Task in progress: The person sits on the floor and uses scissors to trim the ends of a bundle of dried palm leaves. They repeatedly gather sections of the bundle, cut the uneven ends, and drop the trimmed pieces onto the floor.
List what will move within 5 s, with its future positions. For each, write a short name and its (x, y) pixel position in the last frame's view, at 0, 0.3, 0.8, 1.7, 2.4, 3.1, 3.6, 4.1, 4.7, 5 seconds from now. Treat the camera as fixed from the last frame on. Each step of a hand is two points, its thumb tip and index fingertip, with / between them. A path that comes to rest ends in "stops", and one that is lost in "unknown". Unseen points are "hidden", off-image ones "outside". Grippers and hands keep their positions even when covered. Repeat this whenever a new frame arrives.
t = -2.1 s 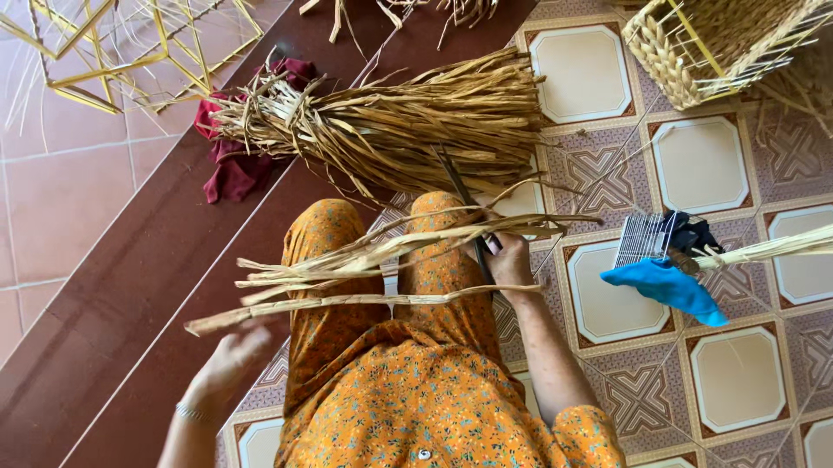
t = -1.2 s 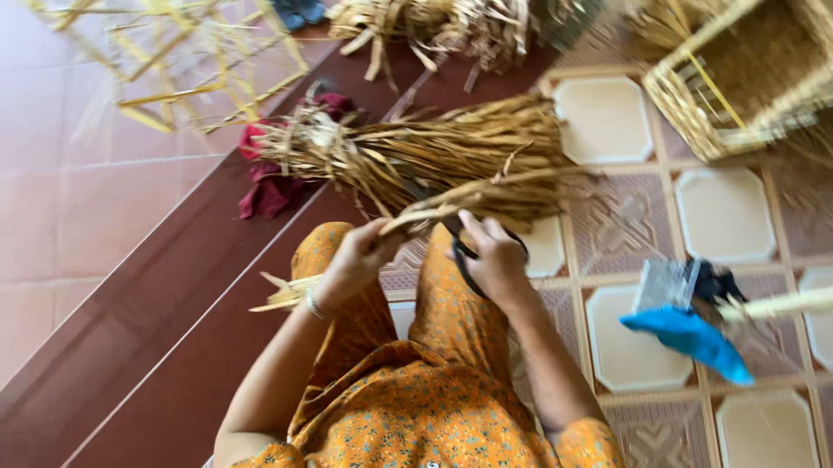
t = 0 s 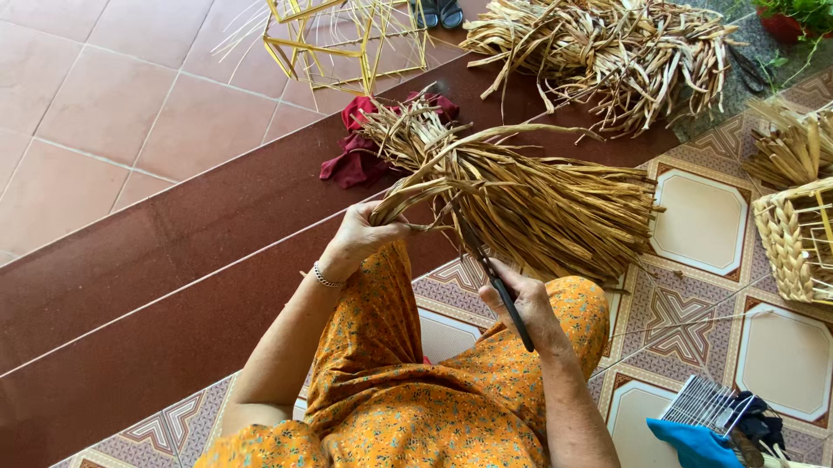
black metal scissors: (489, 273) (489, 272) (484, 255) (502, 239) (509, 231) (550, 193) (505, 286) (462, 270) (464, 264) (441, 242)
small bunch of dried leaves: (397, 202) (386, 188) (410, 183) (415, 192) (429, 196) (440, 206) (401, 171) (423, 182) (394, 192) (402, 206)
left hand: (408, 226)/(407, 223) (396, 213)/(398, 211) (378, 200)/(393, 214) (369, 201)/(387, 220) (369, 206)/(383, 227) (372, 219)/(382, 241) (367, 191)/(374, 189) (361, 200)/(370, 200) (352, 215)/(364, 213) (357, 232)/(369, 229)
right hand: (484, 293)/(490, 260) (488, 300)/(483, 276) (512, 268)/(468, 251) (523, 254)/(485, 235) (525, 242)/(488, 236) (566, 203)/(523, 197) (532, 299)/(483, 279) (496, 266)/(442, 271) (481, 261)/(446, 265) (461, 236)/(424, 233)

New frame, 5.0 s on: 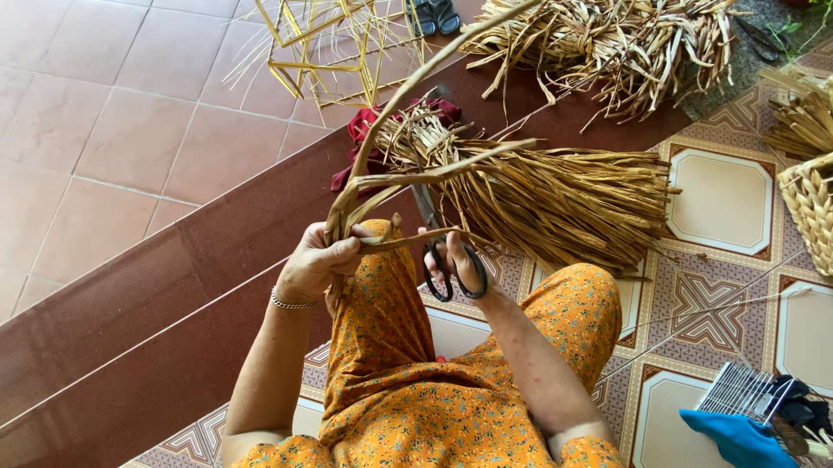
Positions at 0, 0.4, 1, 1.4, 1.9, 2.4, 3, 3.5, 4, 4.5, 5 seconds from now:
black metal scissors: (440, 242) (462, 220) (560, 205) (598, 199) (631, 222) (645, 230) (653, 259) (709, 282) (659, 256) (550, 239) (547, 266)
small bunch of dried leaves: (344, 214) (307, 194) (233, 353) (286, 360) (288, 331) stops
handful of dried leaf strips: hidden hidden hidden hidden hidden (470, 238) (584, 278) (642, 313) (573, 284) (520, 269) (484, 263)
left hand: (350, 240)/(362, 236) (328, 224)/(329, 207) (177, 379)/(200, 362) (261, 380)/(286, 404) (404, 206)/(406, 201) (494, 268)/(492, 260) (576, 296)/(601, 280) (603, 338)/(629, 317) (545, 315)/(556, 298) (524, 228)/(528, 215) (513, 211)/(522, 208)
right hand: (457, 233)/(423, 235) (478, 220)/(448, 228) (569, 195)/(548, 208) (608, 190)/(587, 203) (616, 222)/(609, 227) (628, 228)/(621, 234) (650, 249)/(630, 256) (721, 281)/(705, 267) (630, 257)/(631, 241) (516, 269)/(530, 246) (545, 286)/(535, 257)

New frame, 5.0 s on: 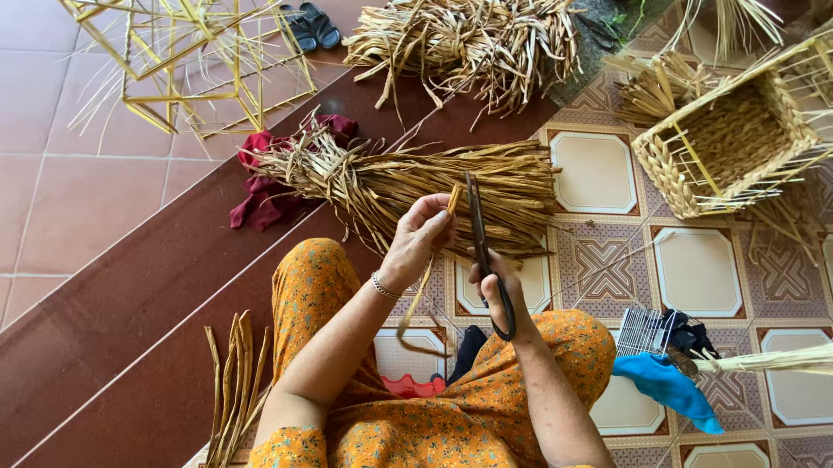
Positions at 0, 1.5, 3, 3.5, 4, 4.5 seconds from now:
black metal scissors: (485, 257) (481, 260) (558, 219) (550, 229) (532, 225) (488, 257)
handful of dried leaf strips: (427, 266) (422, 274) (370, 257) (426, 231) (466, 260) (445, 249)
left hand: (444, 212)/(451, 207) (449, 212)/(454, 212) (428, 259)/(424, 257) (449, 230)/(445, 234) (465, 239)/(473, 235) (453, 201)/(457, 198)
right hand: (487, 277)/(473, 250) (468, 281)/(479, 245) (566, 223)/(535, 223) (528, 223)/(528, 225) (500, 239)/(506, 230) (475, 268)/(478, 246)

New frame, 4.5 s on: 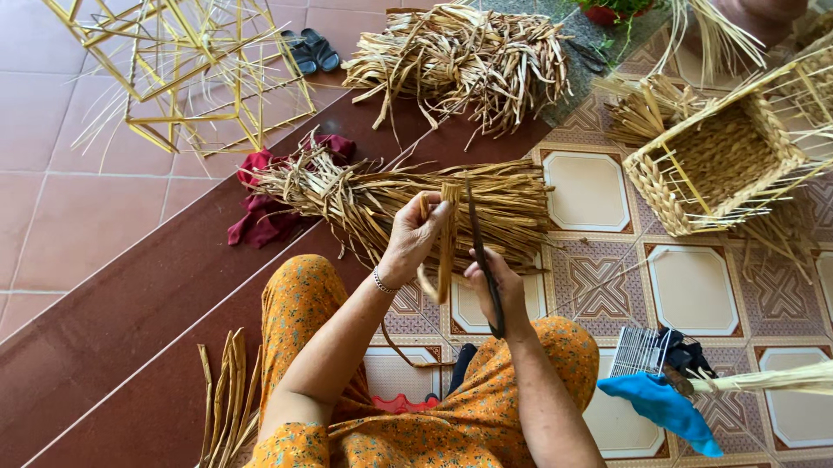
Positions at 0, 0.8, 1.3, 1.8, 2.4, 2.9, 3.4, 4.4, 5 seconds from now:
black metal scissors: (482, 260) (473, 267) (479, 259) (551, 242) (557, 224) (545, 234) (507, 234) (469, 265) (462, 267)
handful of dried leaf strips: (440, 254) (431, 261) (431, 266) (378, 250) (393, 265) (420, 250) (436, 278) (426, 258) (423, 257)
left hand: (447, 206)/(451, 204) (449, 216)/(452, 221) (448, 229)/(450, 237) (426, 236)/(421, 233) (440, 272)/(440, 265) (438, 223)/(443, 224) (456, 289)/(461, 292) (439, 220)/(438, 219) (438, 221)/(441, 230)
right hand: (470, 271)/(472, 250) (465, 277)/(467, 268) (474, 267)/(466, 265) (562, 248)/(527, 247) (567, 231)/(533, 230) (517, 232)/(526, 229) (472, 252)/(487, 230) (462, 282)/(462, 264) (456, 276)/(458, 265)

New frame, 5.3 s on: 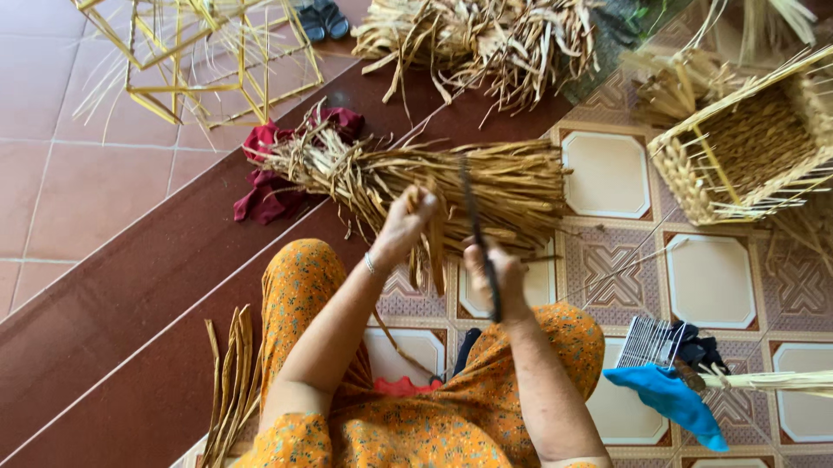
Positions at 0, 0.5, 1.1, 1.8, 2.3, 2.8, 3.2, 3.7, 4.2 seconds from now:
black metal scissors: (479, 241) (587, 229) (593, 214) (596, 214) (543, 215) (537, 211) (489, 218) (457, 218) (456, 224)
handful of dried leaf strips: (424, 241) (402, 252) (408, 252) (405, 257) (451, 225) (448, 253) (430, 226) (417, 218) (402, 234)
left hand: (433, 198)/(435, 207) (450, 247)/(445, 245) (448, 250)/(449, 238) (457, 248)/(454, 243) (460, 211)/(461, 205) (451, 230)/(457, 230) (434, 176)/(446, 174) (422, 185)/(421, 174) (414, 193)/(419, 189)
right hand: (474, 250)/(470, 244) (601, 234)/(563, 230) (600, 219)/(568, 219) (606, 218)/(568, 215) (526, 207)/(524, 204) (490, 231)/(490, 223) (455, 252)/(463, 221) (433, 240)/(449, 211) (462, 244)/(444, 217)

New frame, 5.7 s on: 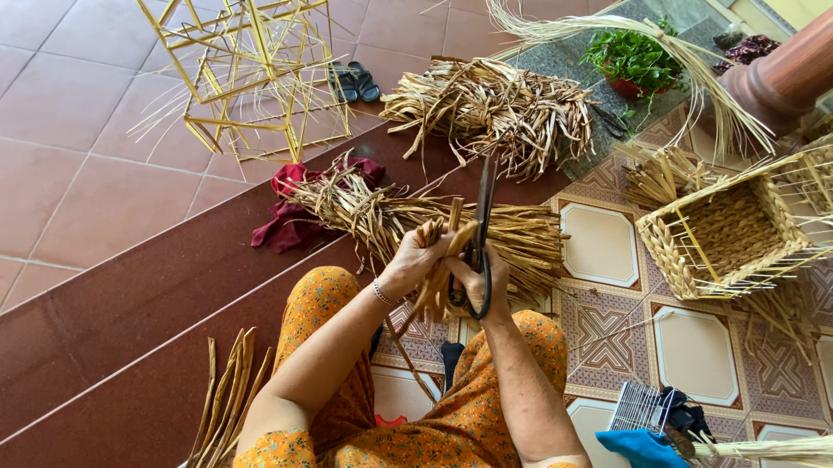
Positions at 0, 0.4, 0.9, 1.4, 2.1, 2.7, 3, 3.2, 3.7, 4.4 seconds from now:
black metal scissors: (479, 241) (482, 241) (477, 241) (460, 249) (535, 247) (581, 245) (584, 256) (567, 255) (495, 251) (457, 262)
handful of dried leaf strips: (437, 266) (439, 267) (434, 261) (417, 254) (410, 240) (392, 275) (421, 270) (449, 274) (434, 266) (415, 261)
left hand: (453, 235)/(461, 232) (458, 241)/(460, 234) (454, 235)/(455, 230) (438, 219)/(438, 216) (429, 219)/(424, 209) (450, 299)/(440, 284) (454, 269)/(456, 261) (465, 266)/(470, 261) (451, 238)/(455, 231) (434, 224)/(435, 226)
right hand: (451, 260)/(459, 248) (454, 258)/(464, 243) (449, 261)/(458, 250) (460, 264)/(449, 246) (535, 251)/(509, 252) (597, 250)/(554, 245) (569, 252)/(557, 253) (535, 249)/(547, 241) (467, 266)/(478, 247) (453, 275)/(446, 258)

